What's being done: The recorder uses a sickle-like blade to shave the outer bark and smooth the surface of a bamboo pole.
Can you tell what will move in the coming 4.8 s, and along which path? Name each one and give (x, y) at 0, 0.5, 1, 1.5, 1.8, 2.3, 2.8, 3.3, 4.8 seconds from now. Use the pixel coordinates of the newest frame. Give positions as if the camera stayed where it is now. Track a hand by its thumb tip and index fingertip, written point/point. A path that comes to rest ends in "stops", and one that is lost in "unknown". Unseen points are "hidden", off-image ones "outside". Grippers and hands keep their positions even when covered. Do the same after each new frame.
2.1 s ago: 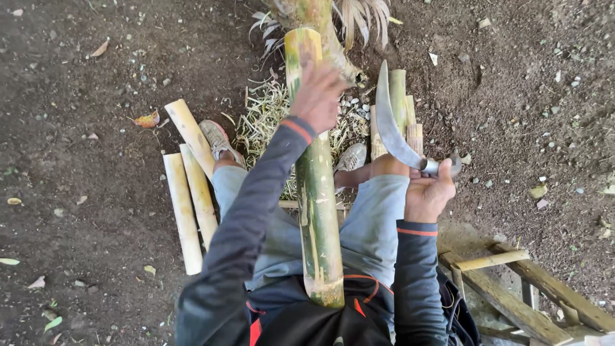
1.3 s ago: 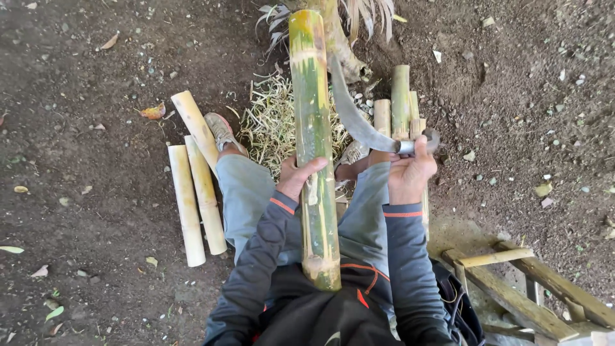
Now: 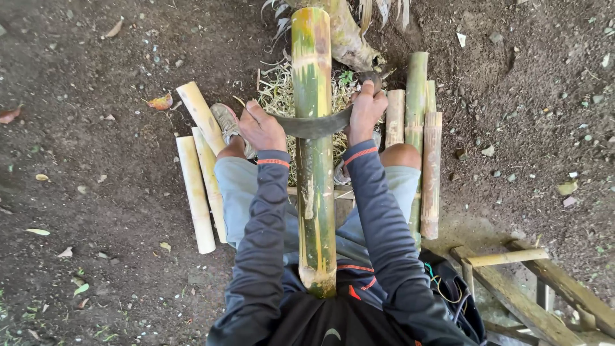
curved metal sickle: (317, 127) (316, 75) (318, 109) (315, 111) (319, 93) (322, 124) (321, 133) (323, 78) (326, 82)
left hand: (250, 103)/(261, 115) (246, 48)/(260, 62) (254, 86)/(265, 98) (249, 88)/(263, 106) (250, 70)/(268, 84) (258, 101)/(267, 118) (259, 115)/(269, 130) (258, 52)/(273, 68) (259, 62)/(275, 77)
right hand: (371, 80)/(364, 87) (368, 27)/(364, 34) (372, 61)/(366, 69) (371, 60)/(366, 68) (378, 43)/(376, 51) (377, 76)/(372, 83) (377, 84)/(372, 90) (385, 26)/(385, 33) (387, 23)/(396, 24)

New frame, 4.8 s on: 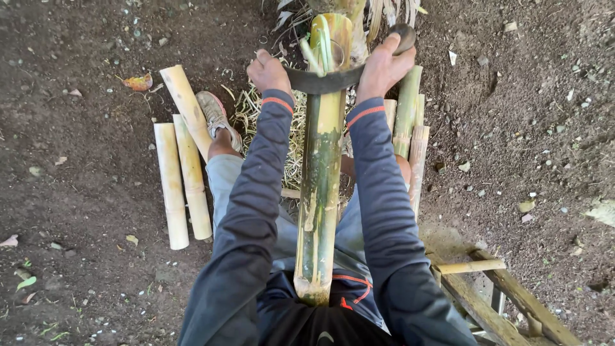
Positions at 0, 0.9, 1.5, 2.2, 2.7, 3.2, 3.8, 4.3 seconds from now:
curved metal sickle: (329, 83) (328, 116) (331, 71) (325, 112) (324, 135) (330, 86) (330, 134) (329, 107)
left hand: (260, 50)/(275, 69) (268, 97)/(275, 103) (263, 48)/(273, 56) (263, 90)/(272, 102) (266, 120)/(271, 129) (269, 68)/(277, 76) (274, 117)/(278, 123) (276, 98)/(277, 103)
right hand: (399, 35)/(406, 36) (391, 63)/(397, 59) (395, 16)/(398, 16) (383, 63)/(383, 62) (378, 81)/(389, 74) (391, 27)/(407, 24) (380, 84)/(397, 75) (382, 53)/(399, 47)

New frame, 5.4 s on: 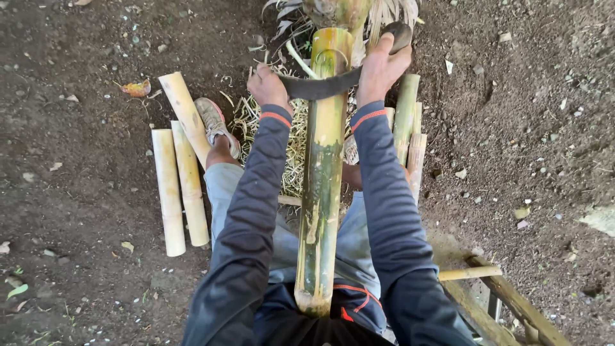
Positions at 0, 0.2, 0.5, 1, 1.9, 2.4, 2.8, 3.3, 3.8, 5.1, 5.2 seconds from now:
curved metal sickle: (328, 87) (328, 97) (328, 111) (327, 93) (328, 85) (328, 96) (325, 100) (323, 93) (326, 89) (329, 53) (328, 54)
left hand: (261, 64)/(274, 76) (268, 82)/(275, 94) (264, 90)/(272, 102) (259, 59)/(273, 79) (263, 45)/(276, 65) (263, 52)/(275, 71) (258, 63)/(269, 84) (257, 60)/(266, 76) (260, 51)/(271, 68) (258, 14)/(272, 32) (259, 7)/(271, 20)
right hand: (392, 35)/(396, 35) (387, 40)/(400, 35) (389, 55)/(399, 49) (394, 42)/(390, 44) (397, 46)/(392, 49) (392, 59)/(383, 62) (395, 52)/(388, 57) (390, 46)/(384, 50) (390, 49)/(384, 57) (399, 16)/(393, 28) (393, 17)/(387, 31)

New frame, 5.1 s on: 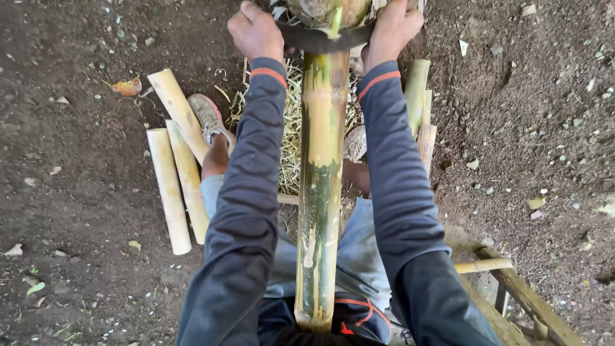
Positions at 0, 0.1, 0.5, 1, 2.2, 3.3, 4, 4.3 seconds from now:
curved metal sickle: (327, 41) (326, 42) (324, 82) (324, 79) (321, 29) (328, 39) (322, 72) (323, 41)
left hand: (243, 2)/(260, 21) outside/(258, 8) (246, 50)/(262, 61) (240, 39)/(258, 56) (239, 3)/(250, 14) outside/(254, 4) (246, 52)/(260, 67) (247, 16)/(262, 30)
right hand: outside/(400, 6) outside/(393, 10) (392, 37)/(391, 45) (399, 23)/(398, 22) outside outside/(395, 8) (396, 16)/(399, 21) outside

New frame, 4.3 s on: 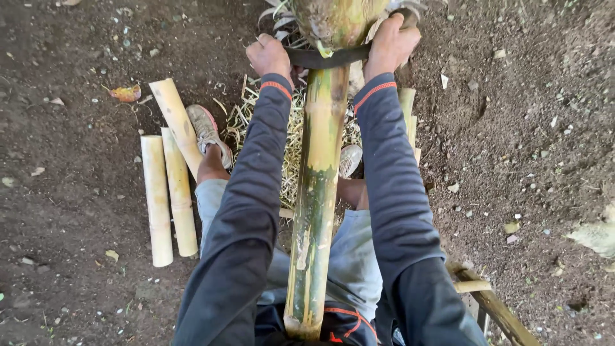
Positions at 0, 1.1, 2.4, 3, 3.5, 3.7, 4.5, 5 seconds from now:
thick green bamboo pole: (317, 189) (317, 189) (317, 189) (317, 189) (319, 191) (318, 198) (312, 181) (311, 170)
curved metal sickle: (330, 59) (329, 58) (331, 108) (338, 46) (369, 108) (384, 152) (351, 145) (331, 120)
left hand: (262, 31)/(274, 44) (265, 34)/(274, 44) (265, 70)/(277, 90) (269, 8)/(278, 21) (304, 186)/(314, 175) (313, 240)/(329, 229) (327, 229)/(327, 215) (308, 176)/(297, 161)
right hand: (401, 15)/(400, 27) (403, 8)/(400, 21) (399, 64)/(396, 69) (406, 19)/(402, 26) (397, 119)/(392, 115) (392, 152)/(388, 152) (391, 146)/(387, 144) (401, 105)/(392, 102)

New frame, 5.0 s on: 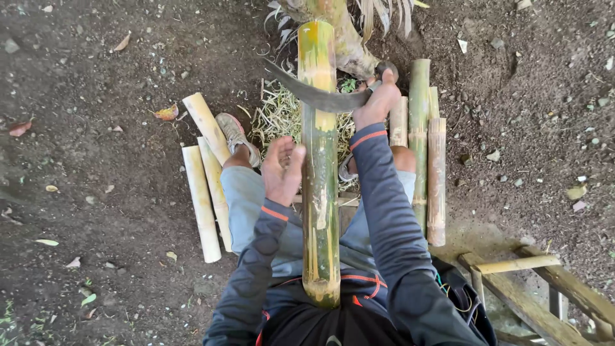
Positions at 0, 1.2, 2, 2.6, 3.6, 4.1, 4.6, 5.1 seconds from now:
curved metal sickle: (325, 100) (316, 73) (317, 50) (321, 28) (315, 42) (320, 18) (325, 99) (324, 78)
left hand: (300, 148)/(291, 139) (256, 40)/(270, 68) (255, 24)/(271, 45) (258, 6)/(272, 27) (254, 28)/(272, 47) (258, 5)/(268, 21) (268, 84)/(284, 104) (266, 62)/(283, 80)
right hand: (391, 70)/(382, 69) (381, 31)/(374, 37) (377, 9)/(373, 18) outside outside outside (378, 40)/(374, 47) (382, 21)/(380, 29)

